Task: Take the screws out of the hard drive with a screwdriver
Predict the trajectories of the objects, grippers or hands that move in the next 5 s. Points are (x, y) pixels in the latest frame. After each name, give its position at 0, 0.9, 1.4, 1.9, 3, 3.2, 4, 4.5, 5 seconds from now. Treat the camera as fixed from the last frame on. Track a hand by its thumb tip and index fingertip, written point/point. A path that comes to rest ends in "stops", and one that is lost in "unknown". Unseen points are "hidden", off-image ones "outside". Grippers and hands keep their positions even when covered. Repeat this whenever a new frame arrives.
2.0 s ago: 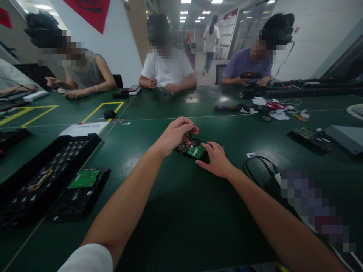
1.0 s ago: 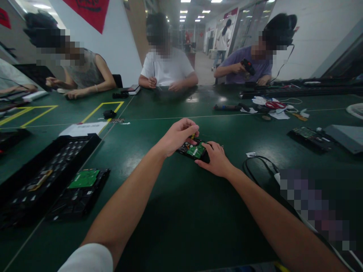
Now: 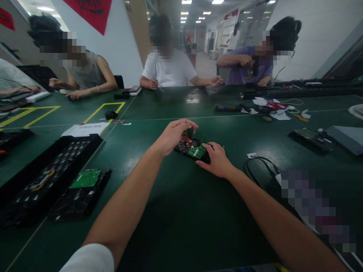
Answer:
left hand: (192, 125)/(197, 128) (194, 126)/(195, 124) (194, 126)/(198, 126) (195, 126)/(198, 127) (199, 126)/(199, 128) stops
right hand: (198, 161)/(201, 144) (198, 160)/(202, 144) (198, 159)/(203, 141) (224, 143)/(223, 141) (221, 145)/(220, 146) stops

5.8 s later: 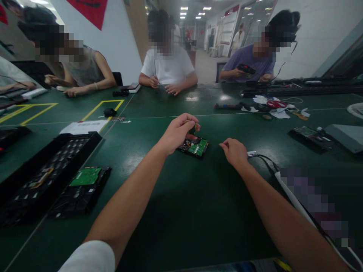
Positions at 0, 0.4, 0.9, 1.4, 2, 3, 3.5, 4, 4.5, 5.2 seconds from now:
right hand: (222, 142)/(224, 145) (225, 143)/(224, 143) (227, 145)/(224, 142) (218, 144)/(214, 140) (214, 148)/(207, 141) (212, 149)/(208, 141) stops

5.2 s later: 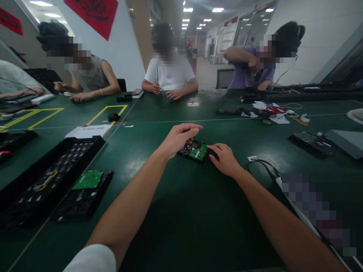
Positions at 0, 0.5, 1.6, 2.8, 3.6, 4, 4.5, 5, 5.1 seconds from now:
left hand: (200, 129)/(203, 128) (197, 130)/(198, 129) (201, 130)/(202, 130) (198, 126)/(200, 133) (198, 128)/(198, 131) (193, 126)/(194, 128) (198, 127)/(199, 131) (196, 128)/(194, 129) (196, 128)/(196, 130)

